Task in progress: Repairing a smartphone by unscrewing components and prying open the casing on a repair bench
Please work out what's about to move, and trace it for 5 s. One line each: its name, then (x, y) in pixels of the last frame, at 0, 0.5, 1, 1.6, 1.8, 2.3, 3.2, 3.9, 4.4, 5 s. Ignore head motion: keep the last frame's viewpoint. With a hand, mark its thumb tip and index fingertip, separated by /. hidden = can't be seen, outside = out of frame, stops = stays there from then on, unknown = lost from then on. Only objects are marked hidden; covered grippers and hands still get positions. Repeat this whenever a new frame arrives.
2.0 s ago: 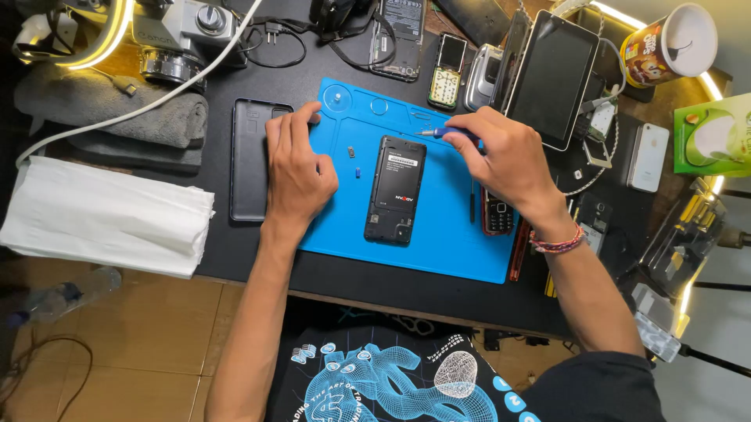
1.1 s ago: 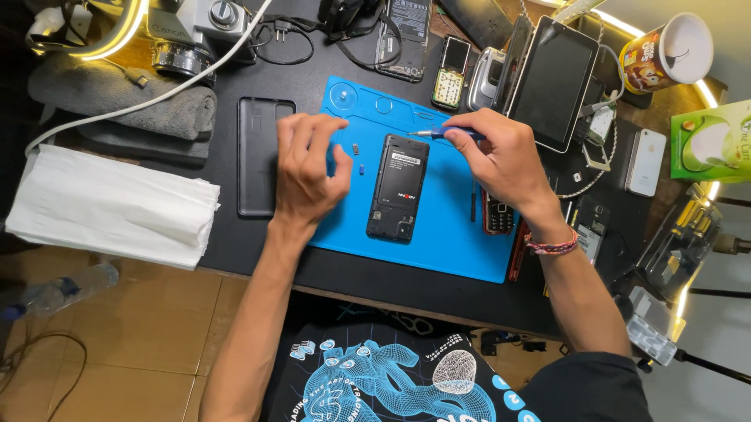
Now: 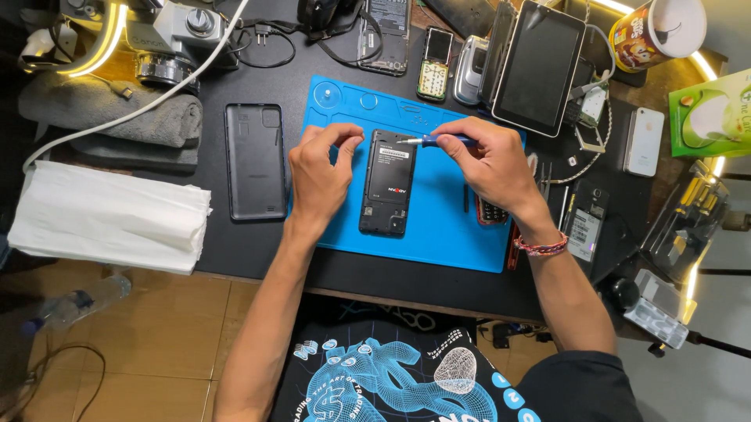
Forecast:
blue-handled precision screwdriver: (432, 141) (435, 145) (440, 149) (440, 147) (441, 146) (438, 148) (436, 149) (412, 136) (402, 135) (404, 139)
left hand: (359, 135)/(361, 133) (366, 135)/(367, 137) (371, 137)/(372, 138) (390, 143)/(395, 137) (392, 144)/(397, 135) (392, 146)/(396, 136) (399, 153)/(387, 123) (371, 157)/(341, 122) (370, 158)/(342, 126) (369, 153)/(362, 143)
right hand: (441, 135)/(433, 136) (443, 138)/(436, 139) (448, 144)/(440, 144) (445, 144)/(437, 138) (448, 144)/(438, 139) (444, 145)/(437, 140) (444, 145)/(434, 145) (411, 138)/(415, 130) (400, 138)/(404, 130) (411, 138)/(406, 135)

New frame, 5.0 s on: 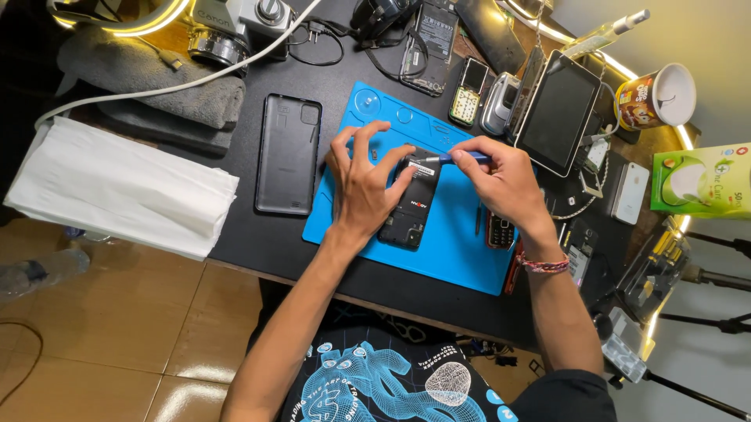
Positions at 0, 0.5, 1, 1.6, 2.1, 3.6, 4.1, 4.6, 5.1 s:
blue-handled precision screwdriver: (449, 158) (449, 164) (445, 168) (442, 169) (443, 169) (465, 154) (455, 153) stops
left hand: (411, 166)/(409, 155) (412, 166)/(404, 170) (411, 169)/(403, 173) (409, 171)/(403, 175) (409, 171)/(402, 175) (413, 178)/(400, 147) (411, 178)/(401, 150) stops
right hand: (457, 158)/(451, 155) (455, 162)/(447, 163) (451, 166)/(445, 165) (447, 168)/(443, 167) (449, 168)/(445, 167) (467, 149)/(465, 145) (454, 152)/(458, 147) stops

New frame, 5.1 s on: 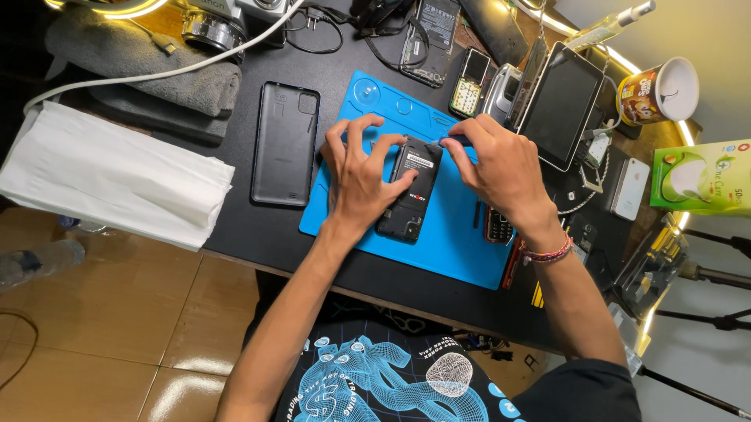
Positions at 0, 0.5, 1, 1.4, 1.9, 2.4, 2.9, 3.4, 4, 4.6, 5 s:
left hand: (408, 169)/(401, 146) (410, 170)/(401, 147) (410, 170)/(401, 146) (410, 170)/(401, 146) (407, 172)/(399, 148) (406, 172)/(398, 149) (403, 170)/(398, 147) (406, 170)/(401, 147) (422, 171)/(411, 148) stops
right hand: (447, 140)/(453, 135) (445, 136)/(456, 134) (437, 138)/(449, 136) (444, 148)/(447, 128) (434, 151)/(447, 128) (441, 144)/(438, 138) (440, 150)/(441, 139) (428, 138)/(434, 123) (433, 140)/(438, 130) (459, 149)/(456, 135) (453, 147)/(453, 144)

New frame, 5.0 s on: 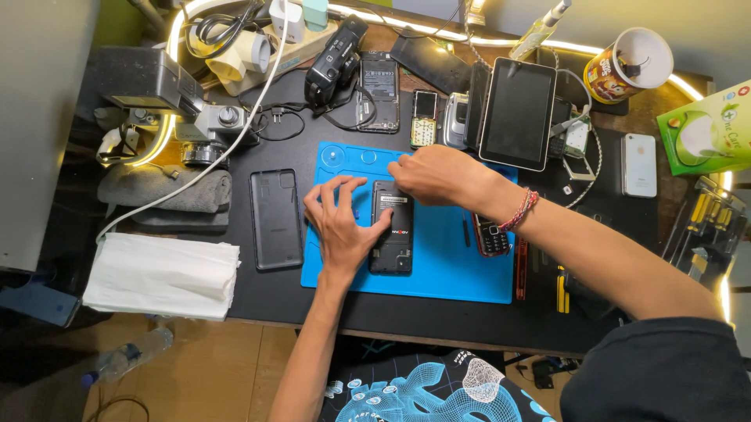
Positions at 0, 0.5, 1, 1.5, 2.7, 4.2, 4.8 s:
left hand: (389, 208)/(364, 184) (394, 210)/(370, 199) stops
right hand: (412, 180)/(411, 178) (400, 188)/(401, 177) (408, 178)/(400, 178) (424, 174)/(412, 171) (392, 185)/(403, 176) (417, 177)/(409, 172) (405, 186)/(408, 174)

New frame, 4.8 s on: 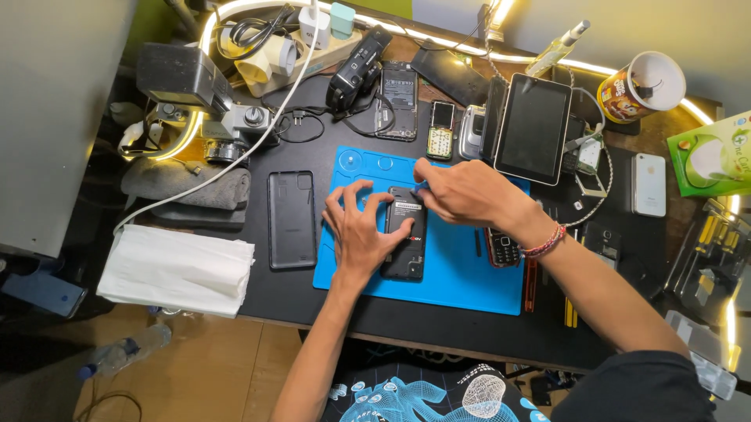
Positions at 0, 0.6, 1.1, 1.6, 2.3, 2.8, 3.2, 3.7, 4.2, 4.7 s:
blue-handled precision screwdriver: (420, 188) (398, 188) (408, 179) (419, 180) (435, 182) (433, 183) (437, 189) (429, 198) (436, 196) (436, 196)
left hand: (407, 220)/(387, 203) (408, 221)/(387, 205) (409, 214)/(396, 197) (425, 180)/(414, 181) (428, 190)/(428, 172) (430, 192)/(434, 182) (434, 196)/(441, 187) (415, 206)/(422, 195) (479, 156)/(489, 143) (497, 84)/(513, 58)
right hand: (424, 193)/(427, 181) (397, 195)/(406, 185) (407, 193)/(414, 183) (409, 184)/(419, 189) (434, 190)/(435, 184) (445, 187)/(439, 176) (445, 197)/(444, 190) (457, 207)/(458, 201) (500, 144)/(508, 145) (516, 73)/(522, 61)

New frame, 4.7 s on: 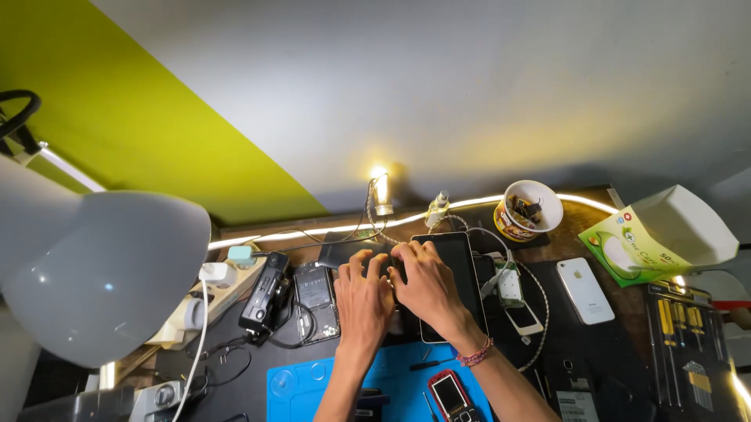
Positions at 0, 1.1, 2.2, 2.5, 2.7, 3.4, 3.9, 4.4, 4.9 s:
small glowing LED lamp: (383, 190) (384, 198) (368, 238) (378, 241) (373, 228) (365, 235) (367, 239) (360, 268) (371, 275)
left hand: (380, 283)/(384, 259) (370, 251)/(371, 248) (369, 302)/(371, 299) (375, 301)/(372, 298) (386, 294)/(380, 278) (392, 265)/(375, 271) (378, 287)/(370, 294) (365, 324)/(351, 325) (373, 332)/(357, 332)
right hand: (393, 268)/(394, 256) (395, 241)/(392, 240) (383, 272)/(389, 248) (392, 286)/(399, 253) (401, 286)/(401, 270) (404, 274)/(404, 272) (402, 283)/(402, 280) (373, 336)/(381, 294) (386, 327)/(383, 293)

